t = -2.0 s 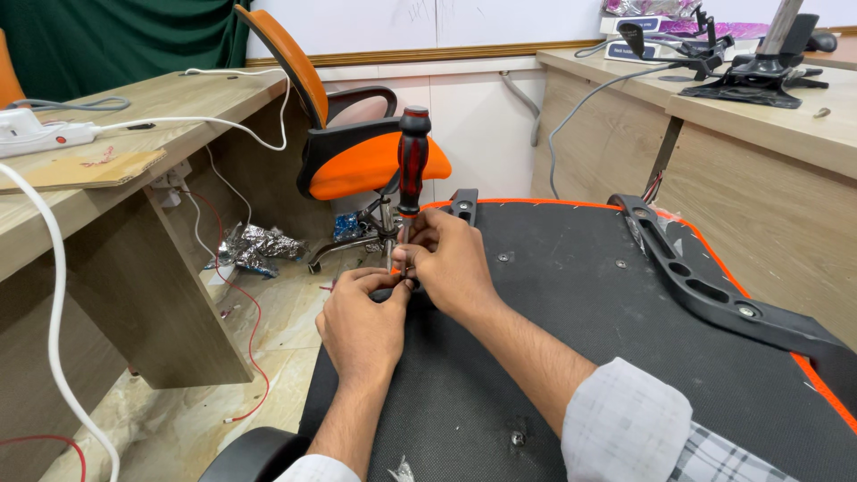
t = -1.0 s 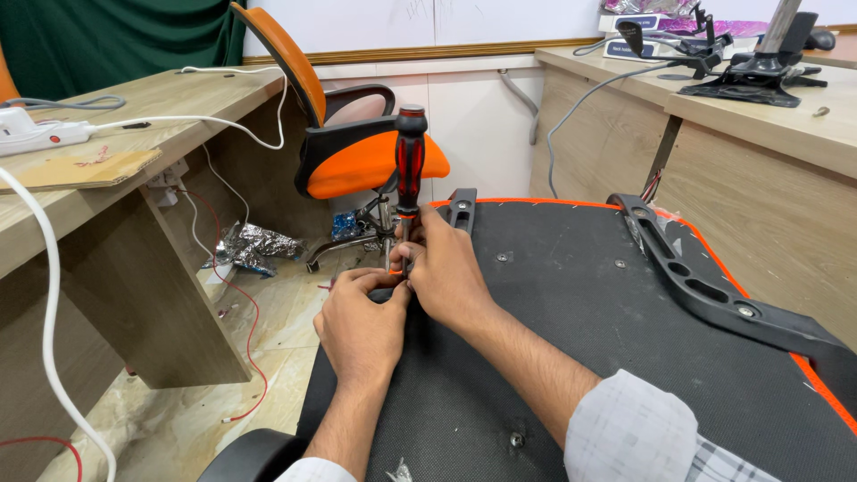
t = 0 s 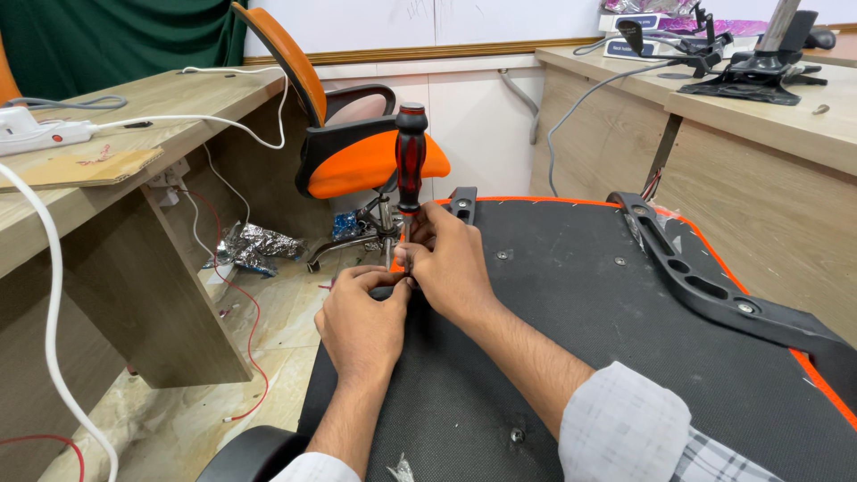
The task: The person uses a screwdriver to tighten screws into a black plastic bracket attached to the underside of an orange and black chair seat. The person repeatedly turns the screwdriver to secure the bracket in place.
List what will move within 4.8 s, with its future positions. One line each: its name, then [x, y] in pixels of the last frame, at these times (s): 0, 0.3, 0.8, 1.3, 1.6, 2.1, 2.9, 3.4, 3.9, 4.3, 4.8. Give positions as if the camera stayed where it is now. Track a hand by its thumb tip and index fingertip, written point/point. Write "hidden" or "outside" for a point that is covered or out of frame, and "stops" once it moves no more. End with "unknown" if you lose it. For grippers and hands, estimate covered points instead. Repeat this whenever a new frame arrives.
red and black screwdriver: [408, 185] [409, 183] [401, 185] [405, 186] [410, 186] [404, 186] [428, 190] [421, 192] [392, 189] [425, 189] [427, 190]

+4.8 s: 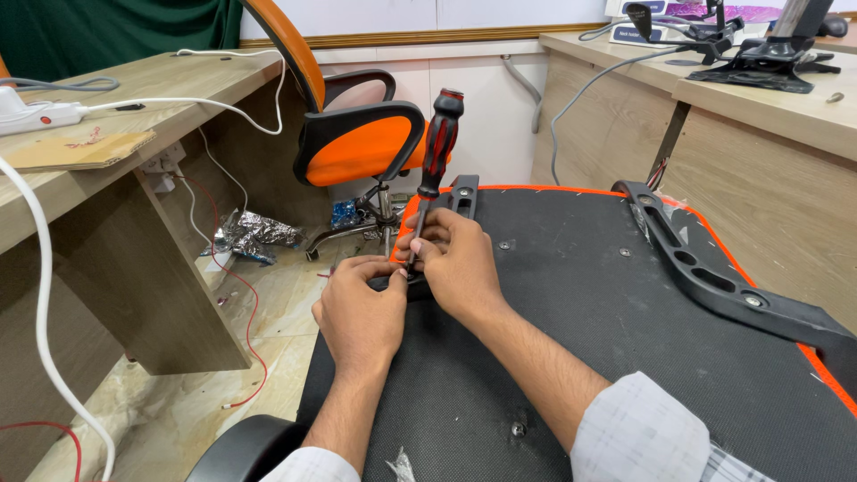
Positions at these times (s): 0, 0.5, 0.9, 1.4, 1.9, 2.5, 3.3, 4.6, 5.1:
red and black screwdriver: [431, 178] [521, 190] [513, 255] [528, 267] [531, 270] [531, 270] [529, 271] [519, 248] [535, 225]
black bolt: [406, 269] hidden hidden hidden hidden hidden hidden [461, 322] [462, 324]
left hand: [399, 272]/[398, 273] [409, 271]/[399, 274] [413, 269]/[391, 267] [398, 268]/[390, 269] [409, 273]/[402, 280] [413, 272]/[400, 275] [418, 275]/[383, 270] [464, 301]/[449, 292] [429, 299]/[399, 273]
right hand: [416, 239]/[409, 231] [466, 232]/[472, 222] [473, 261]/[472, 253] [475, 262]/[475, 254] [474, 262]/[475, 258] [475, 265]/[475, 261] [474, 266]/[474, 263] [493, 232]/[472, 253] [503, 230]/[475, 272]

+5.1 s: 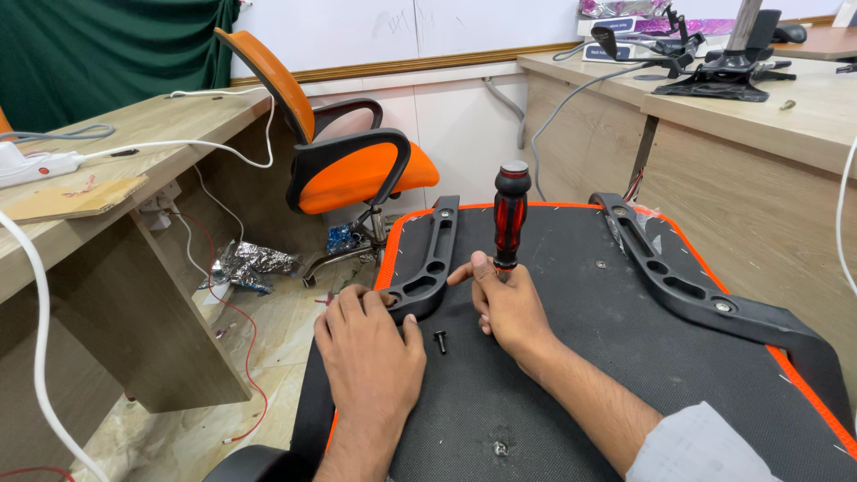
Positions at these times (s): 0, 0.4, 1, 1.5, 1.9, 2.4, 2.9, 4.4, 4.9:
red and black screwdriver: [508, 244] [524, 236] [493, 207] [416, 214] [389, 225] [391, 228] [382, 227] [512, 228] [504, 227]
left hand: [411, 319]/[382, 296] [425, 320]/[383, 289] [426, 317]/[384, 280] [423, 318]/[381, 280] [422, 315]/[364, 264] [420, 315]/[358, 262] [420, 317]/[360, 263] [453, 341]/[446, 333] [423, 316]/[424, 307]
right hand: [477, 250]/[455, 290] [483, 249]/[464, 278] [458, 238]/[453, 230] [406, 255]/[407, 241] [389, 273]/[396, 252] [388, 277]/[394, 257] [382, 279]/[391, 264] [479, 260]/[485, 256] [475, 263]/[479, 259]

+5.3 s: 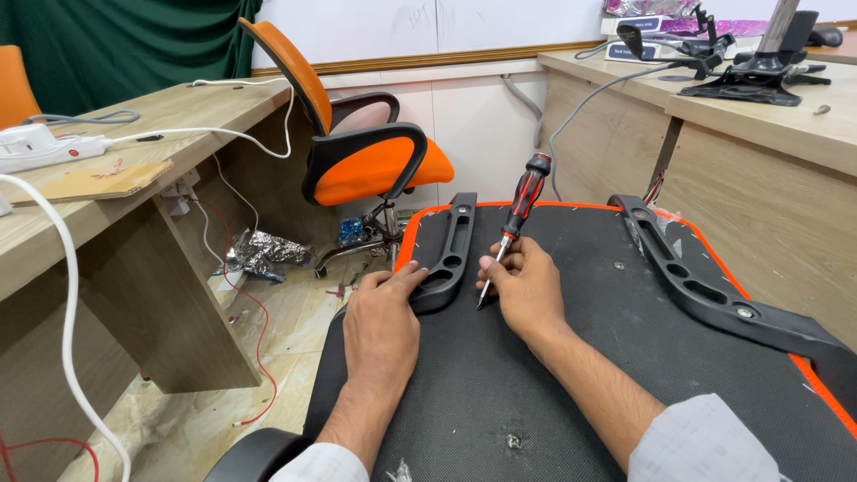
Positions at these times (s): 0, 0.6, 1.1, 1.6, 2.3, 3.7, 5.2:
red and black screwdriver: [514, 225] [509, 226] [505, 224] [504, 226] [502, 226] [486, 225] [488, 225]
left hand: [400, 297]/[421, 269] [405, 283]/[413, 266] [403, 280]/[410, 272] [404, 282]/[411, 273] [412, 278]/[412, 274] [404, 283]/[410, 273] [415, 283]/[397, 289]

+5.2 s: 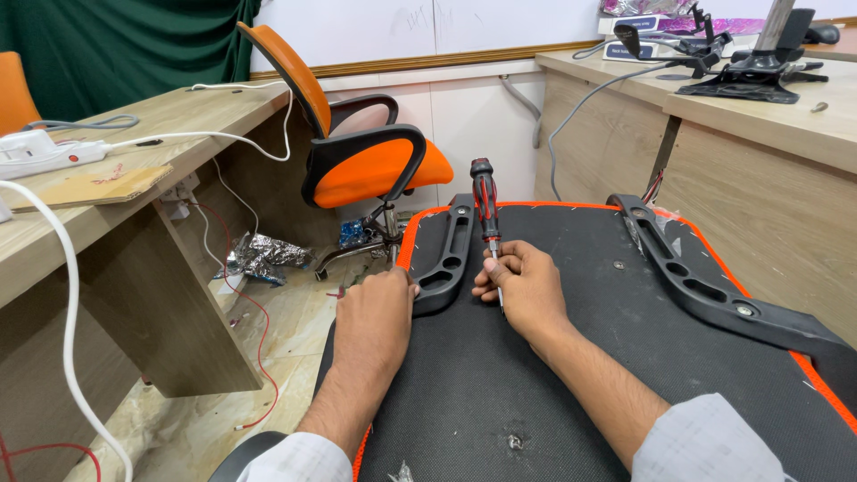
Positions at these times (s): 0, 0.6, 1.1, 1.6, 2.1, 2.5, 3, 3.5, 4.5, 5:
left hand: [417, 286]/[400, 292] [418, 283]/[396, 292] [413, 280]/[394, 289] [413, 280]/[388, 288] [415, 282]/[396, 278] [397, 300]/[398, 289] [402, 293]/[404, 285] [400, 295]/[410, 291] [390, 293]/[429, 231] [397, 290]/[429, 233]

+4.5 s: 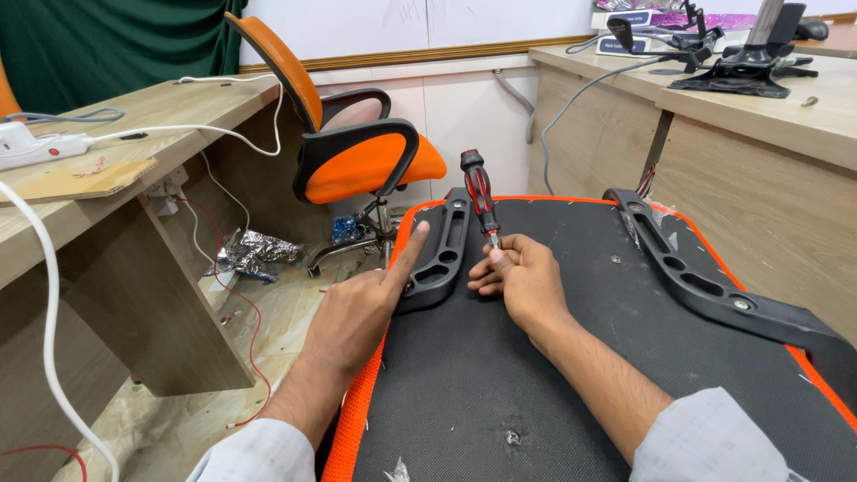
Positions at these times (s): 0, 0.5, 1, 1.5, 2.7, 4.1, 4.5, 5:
red and black screwdriver: [487, 221] [487, 223] [489, 222] [496, 219] [517, 222] stops
left hand: [381, 288]/[420, 224] [388, 285]/[421, 226] [390, 292]/[410, 267] [389, 287]/[407, 273] [402, 280]/[396, 275] [398, 284]/[391, 287] [390, 280]/[374, 270] [378, 283]/[380, 260]

